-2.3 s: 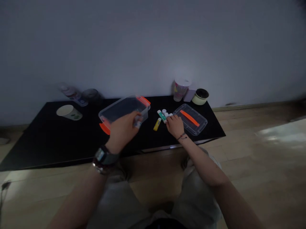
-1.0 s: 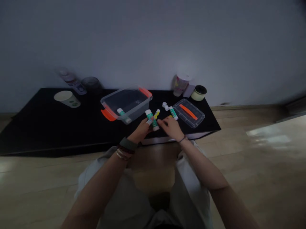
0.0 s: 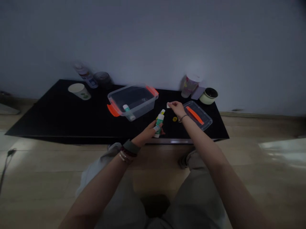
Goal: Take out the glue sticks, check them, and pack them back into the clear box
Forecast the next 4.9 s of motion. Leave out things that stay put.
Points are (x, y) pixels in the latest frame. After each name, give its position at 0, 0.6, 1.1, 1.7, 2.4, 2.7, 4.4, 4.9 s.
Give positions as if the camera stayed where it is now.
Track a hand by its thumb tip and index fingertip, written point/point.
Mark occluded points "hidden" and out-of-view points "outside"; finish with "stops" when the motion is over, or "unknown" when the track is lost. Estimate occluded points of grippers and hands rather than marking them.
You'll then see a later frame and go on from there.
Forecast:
green and white glue stick: (159, 125) (157, 131) (157, 134) (161, 133) (161, 126) (161, 128) (134, 102) (133, 105)
white glue stick cap: (169, 104) (165, 118) (164, 128) (165, 126) (165, 122) hidden (134, 99) (132, 102)
left hand: (165, 123)/(162, 125) (161, 129)/(162, 131) (162, 132)/(161, 134) (164, 135)/(162, 132) (164, 127)/(164, 126) (164, 131)/(163, 125) (135, 108)/(133, 100) (134, 108)/(128, 103)
right hand: (167, 103)/(169, 105) (166, 116)/(168, 119) (163, 119)/(167, 126) (164, 119)/(164, 127) (164, 116)/(165, 122) (165, 118)/(166, 123) (168, 119)/(172, 125) (168, 119)/(172, 124)

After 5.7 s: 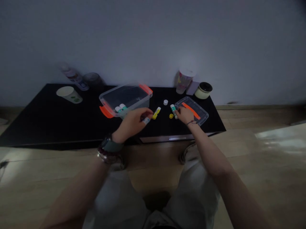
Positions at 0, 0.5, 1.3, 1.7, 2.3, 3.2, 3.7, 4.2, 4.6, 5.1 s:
green and white glue stick: (174, 111) (174, 111) (147, 119) (145, 118) (143, 119) (153, 121) (154, 126) (154, 125) (154, 126) (153, 124)
white glue stick cap: (165, 102) (165, 102) (165, 102) (165, 103) (163, 107) (162, 115) (159, 121) hidden hidden hidden
left hand: (150, 116)/(152, 114) (146, 128)/(149, 127) (152, 115)/(152, 119) (151, 114)/(150, 119) (149, 115)/(147, 119) (156, 120)/(157, 123) (158, 124)/(157, 127) (157, 125)/(157, 124) (157, 126)/(156, 125) (157, 125)/(155, 122)
right hand: (175, 111)/(178, 113) (175, 116)/(180, 115) (159, 116)/(161, 118) (167, 107)/(166, 99) (163, 107)/(164, 108) (160, 115)/(161, 111) (158, 115)/(160, 119) (157, 114)/(157, 119) (156, 114)/(157, 121) (155, 113)/(158, 118)

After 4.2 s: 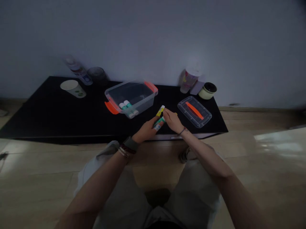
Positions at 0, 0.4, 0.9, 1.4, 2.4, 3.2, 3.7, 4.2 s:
green and white glue stick: (159, 123) (159, 125) (159, 122) (159, 121) (157, 113) (135, 95) (134, 102) (135, 104)
white glue stick cap: hidden hidden hidden hidden (160, 106) (135, 92) (134, 96) (132, 100)
right hand: (163, 112)/(162, 117) (162, 113)/(162, 119) (161, 111)/(163, 116) (161, 110)/(163, 117) (169, 106)/(165, 110) (178, 111)/(172, 116) (173, 112)/(170, 117) (178, 110)/(179, 108)

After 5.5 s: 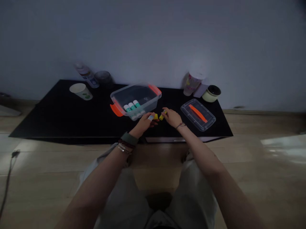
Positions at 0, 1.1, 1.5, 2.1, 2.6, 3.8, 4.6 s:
yellow glue stick: (162, 116) (170, 123) (169, 127) (167, 126) (163, 124) (169, 127) (180, 118)
yellow glue stick cap: (156, 117) (159, 121) (164, 126) (163, 124) (160, 122) hidden (178, 110)
left hand: (157, 113)/(157, 116) (160, 115)/(158, 121) (166, 122)/(162, 126) (160, 124)/(159, 128) (162, 124)/(160, 128) (166, 121)/(163, 128) (131, 117)/(136, 112)
right hand: (161, 113)/(161, 110) (170, 127)/(167, 121) (166, 131)/(167, 127) (166, 129)/(168, 126) (164, 127)/(167, 126) (163, 134)/(167, 136) (176, 112)/(177, 116)

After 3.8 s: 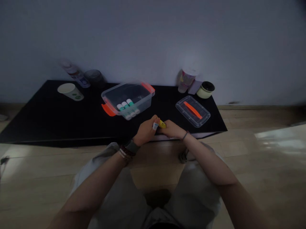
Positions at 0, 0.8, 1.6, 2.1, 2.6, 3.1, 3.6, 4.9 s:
clear plastic box with orange latches: (128, 100) (129, 99) (156, 111) (160, 112) stops
clear lid with orange handle: (193, 111) (193, 111) (193, 111) (193, 111) (193, 111) (193, 110) (194, 109) (156, 103)
green and white glue stick: (127, 107) (127, 107) (149, 116) stops
green and white glue stick: (131, 105) (132, 106) (154, 116) stops
green and white glue stick: (122, 110) hidden (144, 115) stops
yellow glue stick: (162, 124) (172, 114) (165, 111) (164, 116) (170, 113) stops
white glue stick cap: (124, 104) (125, 104) (149, 112) (151, 111) (151, 111) (151, 111) (151, 111) hidden
white glue stick cap: (129, 101) (129, 102) (154, 111) (156, 111) (156, 111) (156, 111) (156, 111) hidden
yellow glue stick cap: hidden (169, 107) (164, 105) (163, 109) (163, 113) (163, 113) (163, 113) hidden
left hand: (159, 119)/(157, 126) (124, 116)/(129, 111) (143, 124)/(150, 124) (146, 126)/(152, 125) (145, 125)/(152, 123) (144, 122)/(152, 122) (147, 121)/(148, 110) (134, 104)/(139, 103)
right hand: (157, 132)/(161, 133) (169, 109)/(171, 113) (164, 109)/(167, 104) (165, 117)/(164, 112) (168, 103)/(167, 102) (195, 111)/(195, 109) (196, 111)/(198, 109) (166, 106)/(162, 101)

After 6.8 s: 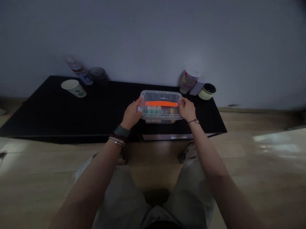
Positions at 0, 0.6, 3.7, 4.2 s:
right hand: (179, 101)/(180, 100) (180, 101)/(181, 95) (177, 134)/(176, 136) unknown

